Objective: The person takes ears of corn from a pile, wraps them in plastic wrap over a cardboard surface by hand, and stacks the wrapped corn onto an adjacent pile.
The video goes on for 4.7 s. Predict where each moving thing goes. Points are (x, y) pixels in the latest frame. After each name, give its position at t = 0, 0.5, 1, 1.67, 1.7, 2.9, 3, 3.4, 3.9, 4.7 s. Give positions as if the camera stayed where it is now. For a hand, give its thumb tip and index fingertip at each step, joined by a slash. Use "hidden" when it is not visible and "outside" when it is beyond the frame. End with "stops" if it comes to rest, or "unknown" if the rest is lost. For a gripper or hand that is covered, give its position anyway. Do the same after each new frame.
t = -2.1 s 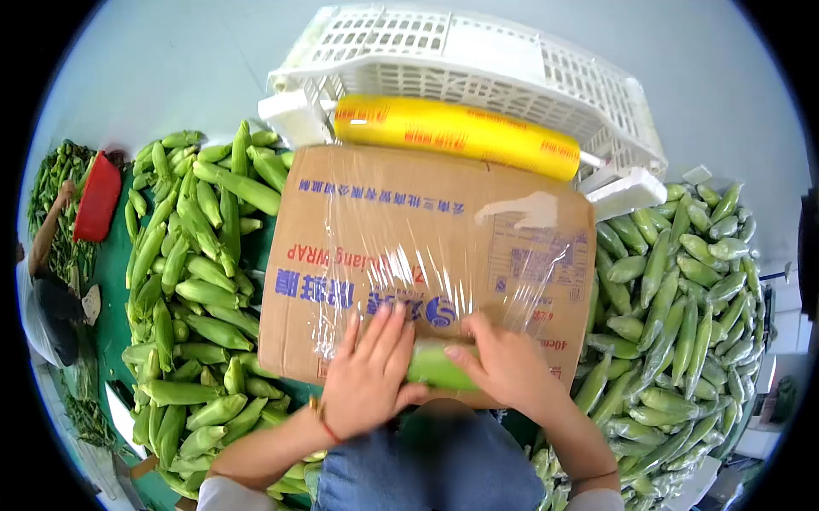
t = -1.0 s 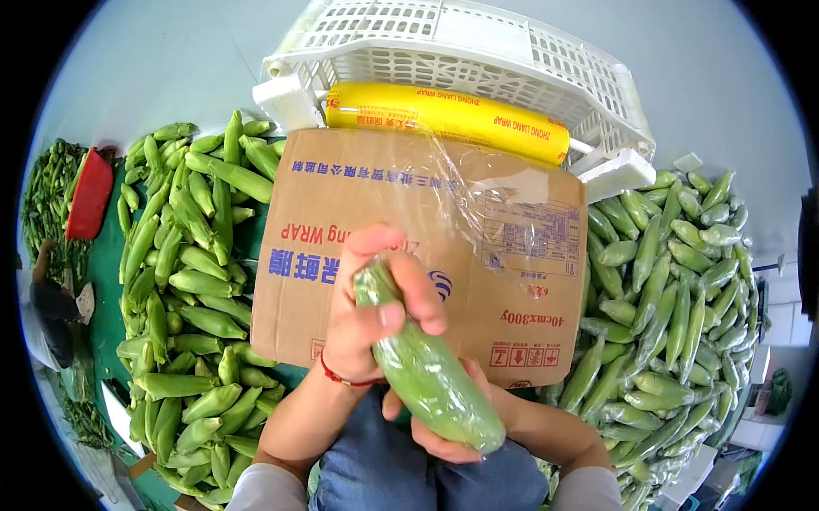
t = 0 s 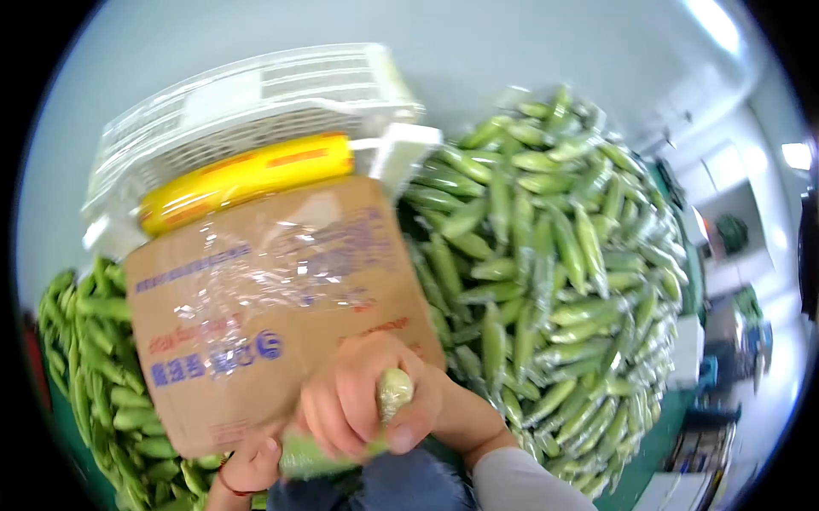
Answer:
ear of corn in green husk: (343, 434) (479, 265) (502, 177) hidden hidden hidden hidden hidden hidden hidden
ear of corn in green husk: hidden hidden hidden (156, 320) (156, 320) (156, 320) (156, 320) (149, 301) (109, 379) (259, 381)
ear of corn in green husk: hidden hidden hidden hidden hidden (131, 417) (146, 454) (161, 478) stops
ear of corn in green husk: hidden hidden hidden hidden hidden (120, 421) (133, 459) (152, 479) hidden hidden
yellow roll of plastic wrap: (246, 181) (246, 181) (246, 181) (212, 188) (211, 187) (233, 183) stops
left hand: (286, 444)/(295, 412) (386, 374)/(372, 309) (241, 388)/(214, 350) (219, 459)/(213, 455) (194, 443)/(190, 441) (145, 439)/(134, 432) (159, 475)/(139, 467) (164, 324)/(146, 314) (123, 402)/(120, 385) (256, 424)/(234, 403)
right hand: (375, 430)/(344, 420) (465, 283)/(446, 276) (490, 196)/(490, 180) (380, 381)/(383, 378) (379, 382)/(382, 378) (375, 370)/(379, 373) (377, 370)/(382, 374) (371, 375)/(377, 376) (379, 377)/(381, 375) (315, 349)/(311, 331)

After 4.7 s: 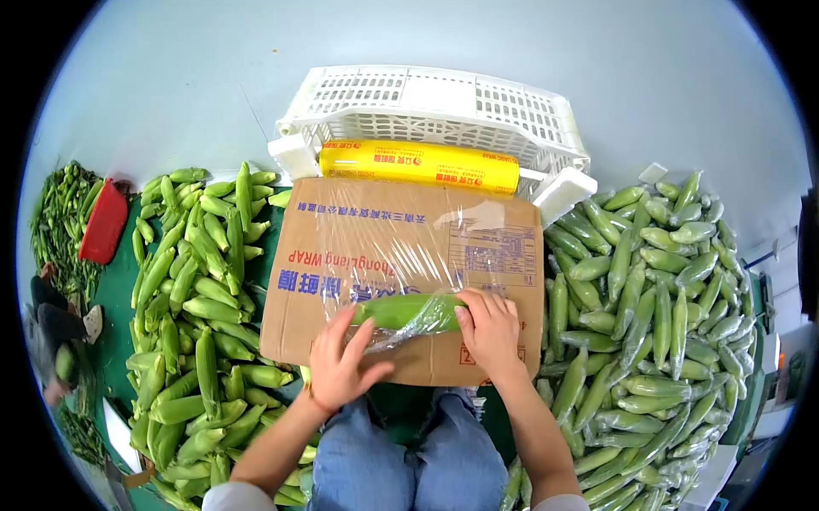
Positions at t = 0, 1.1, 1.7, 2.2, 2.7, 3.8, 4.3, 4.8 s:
ear of corn in green husk: (407, 314) (438, 297) (427, 303) (412, 287) (400, 278) (385, 317) (462, 366) (591, 336)
left hand: (373, 352)/(371, 323) (402, 323)/(411, 285) (383, 336)/(398, 286) (385, 311)/(387, 267) (375, 270)/(363, 227) (337, 245)/(349, 234) (388, 365)/(410, 381) (444, 363)/(461, 315)
right hand: (459, 311)/(463, 297) (492, 310)/(495, 280) (482, 267)/(484, 262) (416, 310)/(416, 276) (405, 319)/(401, 273) (430, 330)/(389, 344) (540, 311)/(536, 271) (591, 338)/(575, 329)

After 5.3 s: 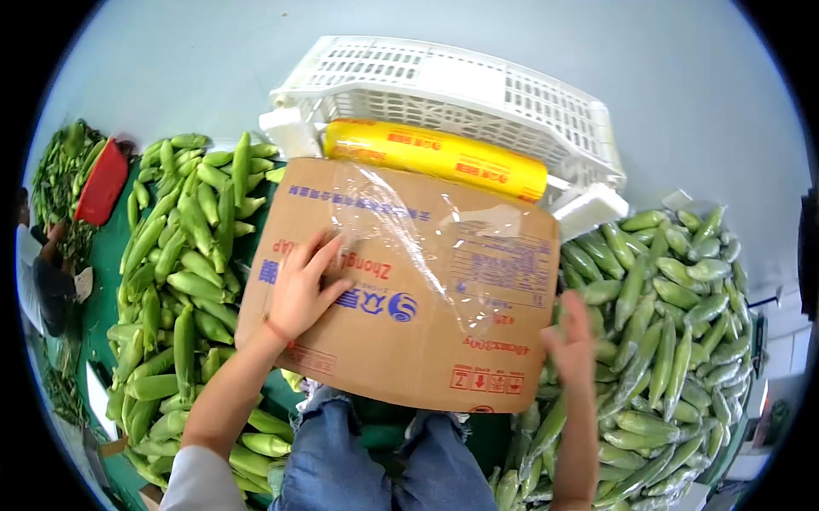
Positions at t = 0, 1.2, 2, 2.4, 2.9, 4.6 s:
ear of corn in green husk: hidden (215, 339) (377, 326) (384, 375) (363, 307) (682, 358)
left hand: (345, 285)/(340, 242) (219, 367)/(221, 345) (296, 328)/(294, 318) (372, 393)/(366, 332) (381, 249)/(392, 204) (412, 388)/(441, 348)
right hand: (568, 329)/(583, 303) (481, 398)/(483, 396) (406, 328)/(428, 308) (404, 354)/(421, 350) (382, 338)/(395, 294) (665, 362)/(675, 352)

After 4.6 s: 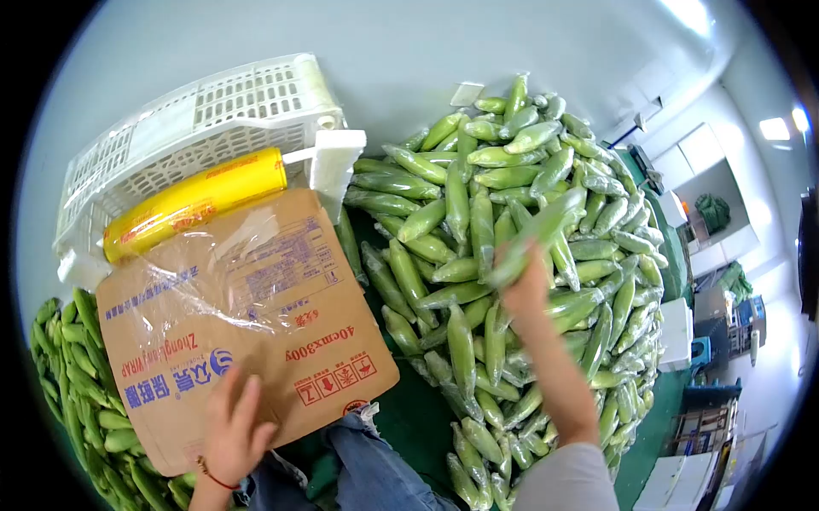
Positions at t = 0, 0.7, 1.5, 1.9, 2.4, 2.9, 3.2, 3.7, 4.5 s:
ear of corn in green husk: (133, 494) (133, 494) (168, 432) (205, 408) (200, 396) (194, 363) (180, 373) (214, 427) (180, 414)
left hand: (268, 427)/(254, 382) (137, 389)/(137, 390) (166, 471)/(138, 446) (220, 429)/(208, 395) (172, 371)/(166, 367) (185, 334)/(158, 292) (184, 311)/(177, 275) (194, 395)/(183, 365) (129, 365)/(134, 351)
right hand: (520, 251)/(525, 235) (336, 330)/(333, 327) (348, 410)/(352, 407) (263, 410)/(256, 370) (238, 398)/(239, 355) (225, 394)/(199, 347) (219, 382)/(204, 341) (235, 417)/(251, 432) (246, 435)/(232, 411)

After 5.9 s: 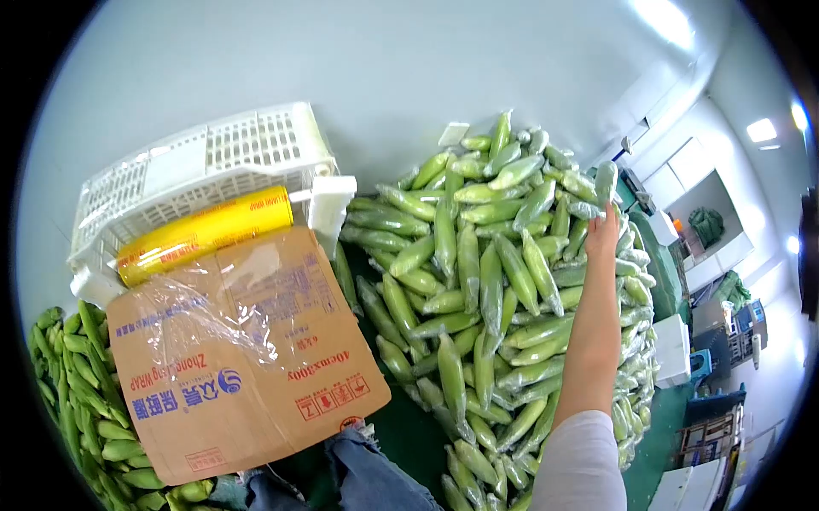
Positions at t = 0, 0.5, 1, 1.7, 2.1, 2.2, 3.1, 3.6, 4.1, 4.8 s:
ear of corn in green husk: hidden hidden hidden hidden hidden hidden (154, 481) (229, 407) (219, 402) (185, 347)
left hand: outside/(207, 505) outside outside (193, 482)/(180, 476) (144, 391)/(140, 389) (150, 447)/(149, 445) outside/(139, 491) (243, 442)/(226, 411) (190, 372)/(188, 365) (185, 317)/(178, 288)
right hand: (601, 206)/(597, 206) (460, 470)/(462, 486) (534, 389)/(533, 399) (360, 410)/(358, 408) (328, 336)/(325, 332) (361, 347)/(360, 347) (334, 418)/(335, 415) (261, 396)/(258, 377) (237, 375)/(245, 370) (204, 366)/(187, 329)

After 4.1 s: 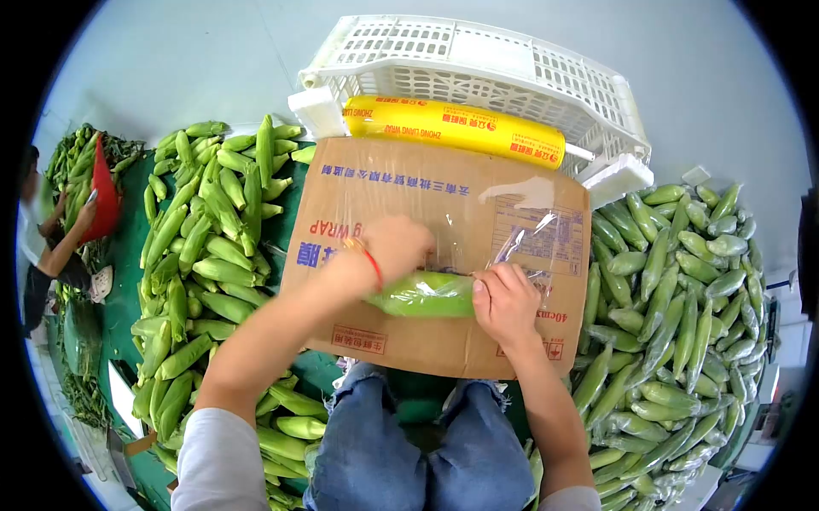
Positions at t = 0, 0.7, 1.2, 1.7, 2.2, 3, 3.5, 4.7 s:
ear of corn in green husk: (429, 295) (423, 224) (472, 341) (420, 309) (505, 364) (758, 311) hidden hidden
left hand: (413, 250)/(411, 242) (427, 194)/(431, 164) (437, 271)/(444, 227) (371, 234)/(375, 237) (415, 362)/(422, 341) (366, 331)/(373, 291) (359, 221)/(357, 218) (205, 331)/(203, 309)
right hand: (475, 282)/(483, 280) (433, 252)/(442, 208) (474, 357)/(464, 340) (450, 373)/(455, 324) (623, 312)/(618, 293) (759, 305)/(758, 304) (544, 273)/(544, 267) (527, 371)/(530, 369)

